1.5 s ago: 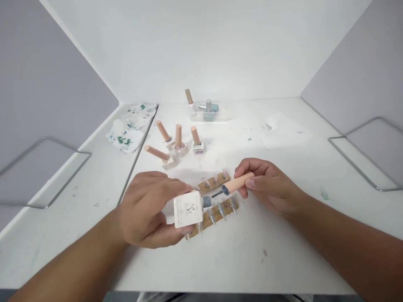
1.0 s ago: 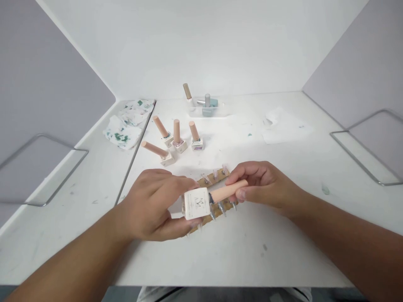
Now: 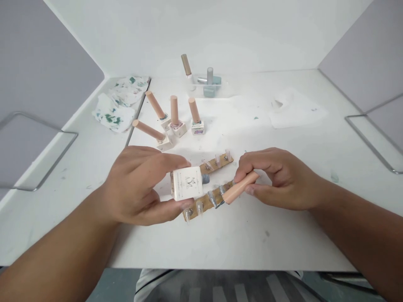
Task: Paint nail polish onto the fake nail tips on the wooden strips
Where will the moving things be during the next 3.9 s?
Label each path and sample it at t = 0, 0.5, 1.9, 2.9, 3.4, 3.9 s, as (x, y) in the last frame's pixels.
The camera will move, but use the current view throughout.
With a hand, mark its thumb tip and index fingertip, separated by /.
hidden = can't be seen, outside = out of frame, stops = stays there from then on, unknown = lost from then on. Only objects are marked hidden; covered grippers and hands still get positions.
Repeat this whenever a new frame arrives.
white square nail polish bottle: (188, 183) (187, 183) (187, 185) (194, 189) (191, 185) (190, 183)
peach nail polish brush cap: (240, 187) (240, 188) (242, 171) (231, 179) (241, 168) (240, 186)
left hand: (190, 200)/(189, 173) (190, 198)/(187, 170) (191, 198)/(190, 172) (199, 202)/(196, 172) (195, 198)/(195, 175) (194, 195)/(191, 173)
right hand: (249, 186)/(244, 190) (248, 186)/(245, 192) (250, 170)/(243, 169) (239, 184)/(231, 177) (248, 170)/(242, 167) (251, 185)/(248, 189)

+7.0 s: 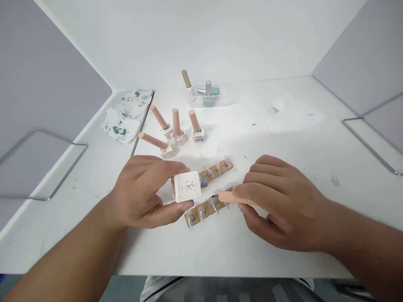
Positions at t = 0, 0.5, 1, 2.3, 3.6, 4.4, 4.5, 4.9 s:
peach nail polish brush cap: (236, 198) (236, 203) (245, 174) (243, 174) (225, 192) (230, 196) (229, 196) (230, 193)
right hand: (245, 201)/(233, 201) (246, 204)/(236, 208) (252, 177)/(246, 175) (247, 177)/(241, 174) (234, 197)/(228, 198) (235, 197)/(232, 201) (235, 198)/(234, 202) (235, 194)/(231, 195)

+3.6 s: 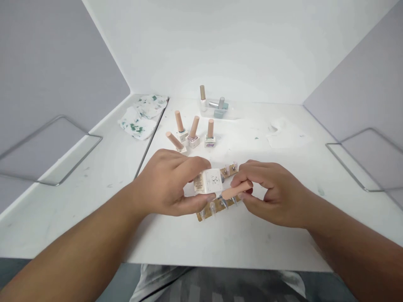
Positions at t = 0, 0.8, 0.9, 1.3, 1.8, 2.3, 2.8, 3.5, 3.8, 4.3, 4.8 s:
peach nail polish brush cap: (237, 190) (241, 193) (240, 193) (241, 189) (240, 191) (241, 192) (245, 188) (249, 202) (245, 201) (250, 207) (249, 206)
right hand: (244, 194)/(240, 194) (245, 193)/(243, 197) (245, 194)/(244, 197) (246, 191)/(242, 191) (246, 193)/(243, 195) (249, 194)/(245, 195) (251, 189)/(248, 189) (259, 202)/(254, 206) (254, 204)/(248, 206) (260, 209)/(250, 214) (256, 208)/(249, 213)

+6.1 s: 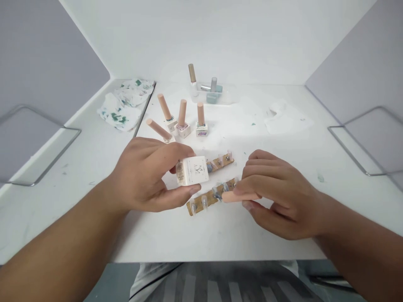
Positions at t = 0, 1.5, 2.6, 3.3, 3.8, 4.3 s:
white square nail polish bottle: (194, 170) (194, 170) (187, 159) stops
peach nail polish brush cap: (240, 196) (244, 205) (238, 191) (239, 196) (242, 194) (245, 202)
left hand: (197, 183)/(191, 165) (196, 182)/(190, 162) (193, 171)/(184, 155) stops
right hand: (250, 200)/(240, 204) (256, 208)/(241, 212) (246, 195)/(235, 195) (247, 200)/(239, 202) (253, 198)/(243, 200) (254, 204)/(240, 208)

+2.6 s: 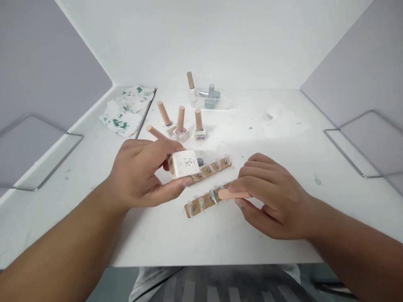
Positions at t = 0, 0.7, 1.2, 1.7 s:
peach nail polish brush cap: (235, 194) (235, 199) (238, 197) (241, 205)
right hand: (243, 198)/(232, 198) (244, 203)/(235, 205) (249, 201)/(239, 203) (251, 207)/(236, 211)

